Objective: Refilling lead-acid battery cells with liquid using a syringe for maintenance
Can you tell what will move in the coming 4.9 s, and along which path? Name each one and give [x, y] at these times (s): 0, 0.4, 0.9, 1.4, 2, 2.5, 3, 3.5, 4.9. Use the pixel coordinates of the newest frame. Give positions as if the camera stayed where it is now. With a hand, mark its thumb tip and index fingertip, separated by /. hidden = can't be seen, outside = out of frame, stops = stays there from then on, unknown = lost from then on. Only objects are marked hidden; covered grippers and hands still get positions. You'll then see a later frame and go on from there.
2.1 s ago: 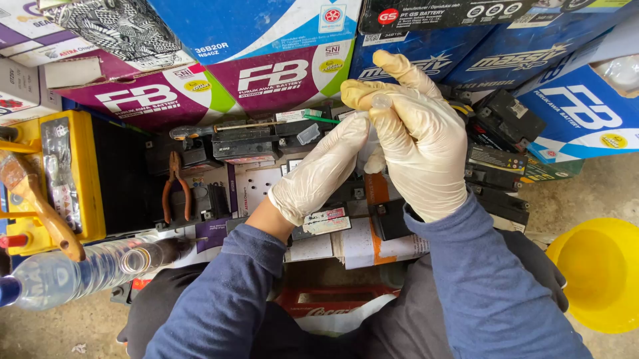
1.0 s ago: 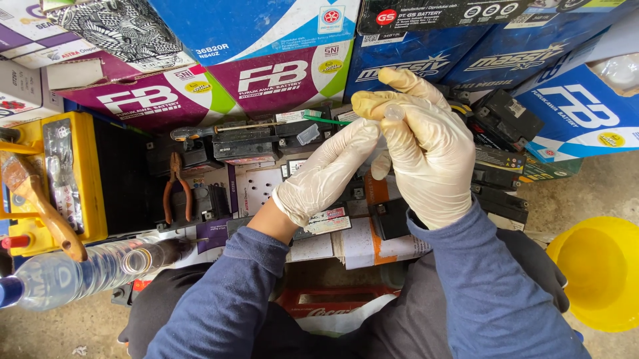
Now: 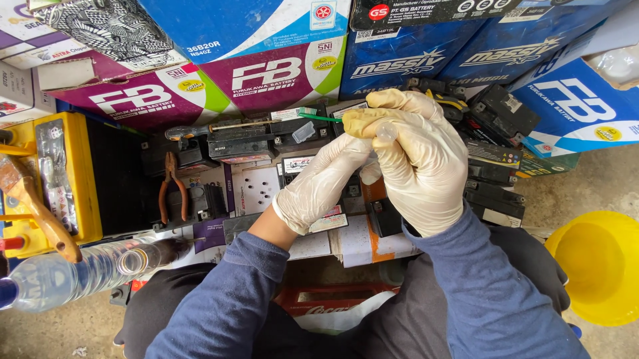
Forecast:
clear plastic syringe with green needle hub: [379, 145] [371, 146] [383, 124] [380, 127] [380, 124] [373, 124] [372, 116] [374, 116] [173, 355]
left hand: [366, 140]/[372, 169] [360, 131]/[389, 128] [366, 127]/[397, 143] [364, 134]/[399, 138] [367, 135]/[395, 127] [360, 137]/[380, 120] [360, 131]/[390, 132] [359, 130]/[387, 145] [194, 332]/[206, 319]
right hand: [384, 138]/[355, 124] [382, 120]/[358, 115] [398, 89]/[374, 87] [393, 98]/[366, 93] [390, 94]/[366, 96] [380, 92]/[354, 90] [381, 70]/[353, 72] [379, 77]/[356, 75] outside/[149, 323]

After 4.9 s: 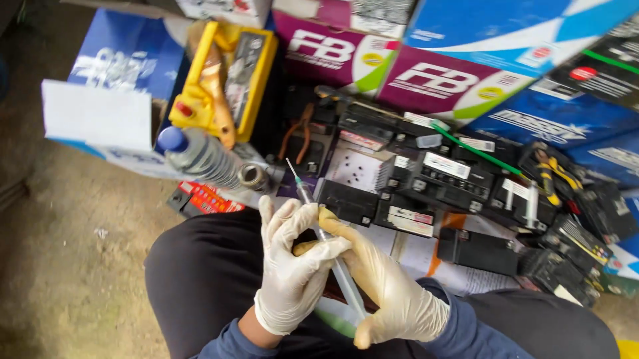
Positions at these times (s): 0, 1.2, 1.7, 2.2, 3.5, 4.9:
clear plastic syringe with green needle hub: [332, 255] [269, 227] [267, 215] [265, 213] [259, 210] [260, 204]
left hand: [332, 249]/[349, 244] [254, 198]/[280, 188] [254, 195]/[277, 181] [254, 196]/[273, 182] [241, 190]/[266, 184] [250, 192]/[268, 180]
right hand: [369, 341]/[324, 221] [259, 270]/[247, 197] [260, 243]/[250, 196] [254, 234]/[251, 194] [259, 230]/[256, 191] [263, 220]/[263, 187]

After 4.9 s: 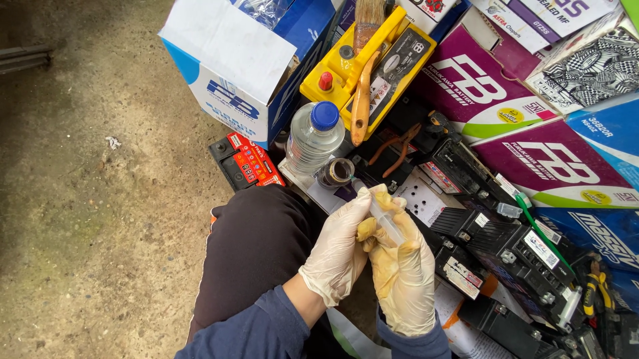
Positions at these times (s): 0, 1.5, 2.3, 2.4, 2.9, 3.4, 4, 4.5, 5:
clear plastic syringe with green needle hub: [379, 213] [378, 211] [395, 210] [425, 226] outside outside outside outside outside
left hand: [367, 195]/[385, 189] [363, 190]/[384, 186] [381, 191]/[403, 195] [407, 193]/[436, 224] [630, 326]/[615, 330] outside outside outside outside
right hand: [412, 243]/[385, 196] [399, 222]/[378, 202] [390, 227]/[398, 188] [405, 242]/[427, 200] outside outside outside outside outside

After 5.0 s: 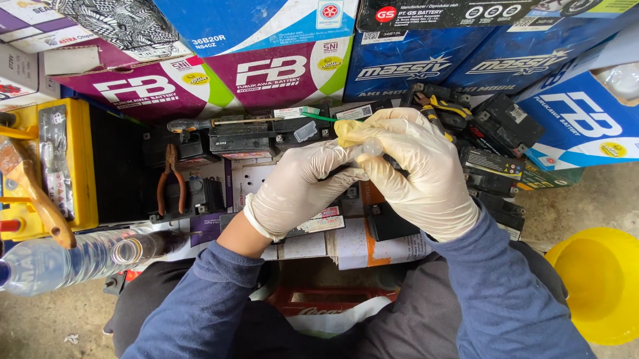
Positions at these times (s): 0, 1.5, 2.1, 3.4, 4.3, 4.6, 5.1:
clear plastic syringe with green needle hub: [363, 154] [361, 129] [366, 129] [364, 130] [369, 133] stops
left hand: [363, 175]/[371, 155] [340, 123]/[367, 109] [350, 124]/[370, 98] [357, 120]/[382, 101] [359, 117]/[382, 110] [357, 122]/[380, 97] [357, 126]/[372, 133]
right hand: [363, 151]/[347, 136] [364, 118]/[348, 99] [365, 97]/[357, 96] [371, 110]/[347, 101] [375, 99]/[353, 91] [370, 105]/[351, 90] [368, 113]/[348, 97]

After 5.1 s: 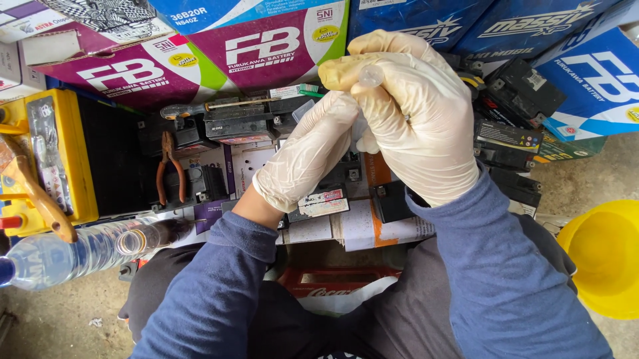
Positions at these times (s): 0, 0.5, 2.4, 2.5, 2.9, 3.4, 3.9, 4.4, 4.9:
clear plastic syringe with green needle hub: [361, 112] [362, 114] [358, 120] [351, 123] [351, 117] [364, 105] stops
left hand: [350, 103]/[367, 110] [347, 107]/[366, 110] [337, 109]/[352, 87] [343, 116]/[364, 98] [339, 114]/[359, 96] [351, 105]/[362, 140] [352, 105]/[389, 97] [354, 109]/[385, 88] [354, 109]/[377, 122]
right hand: [357, 87]/[336, 69] [360, 85]/[335, 77] [360, 114]/[339, 103] [352, 119]/[332, 107] [349, 109]/[336, 101] [364, 67]/[340, 74] [366, 38]/[341, 48] [364, 47]/[342, 51] [365, 53]/[340, 49]

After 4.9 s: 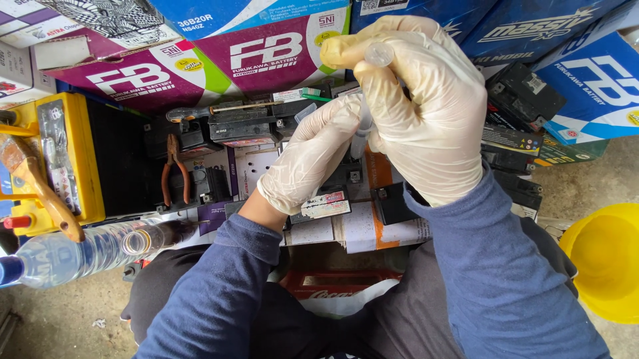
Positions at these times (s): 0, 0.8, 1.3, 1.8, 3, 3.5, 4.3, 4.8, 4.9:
clear plastic syringe with green needle hub: [365, 108] [201, 315] [100, 339] [127, 322] [131, 298] [123, 301] [132, 289] [173, 236] [259, 171]
left hand: [355, 112]/[377, 125] [204, 276]/[233, 258] [112, 336]/[99, 311] [117, 291]/[146, 258] [117, 283]/[139, 253] [113, 282]/[131, 255] [108, 286]/[140, 253] [162, 270]/[201, 235] [208, 251]/[233, 232]
right hand: [365, 59]/[342, 54] outside/[158, 242] outside/[123, 301] outside/[106, 301] outside/[128, 287] outside/[113, 287] [119, 310]/[124, 287] [167, 259]/[171, 204] [252, 190]/[272, 97]

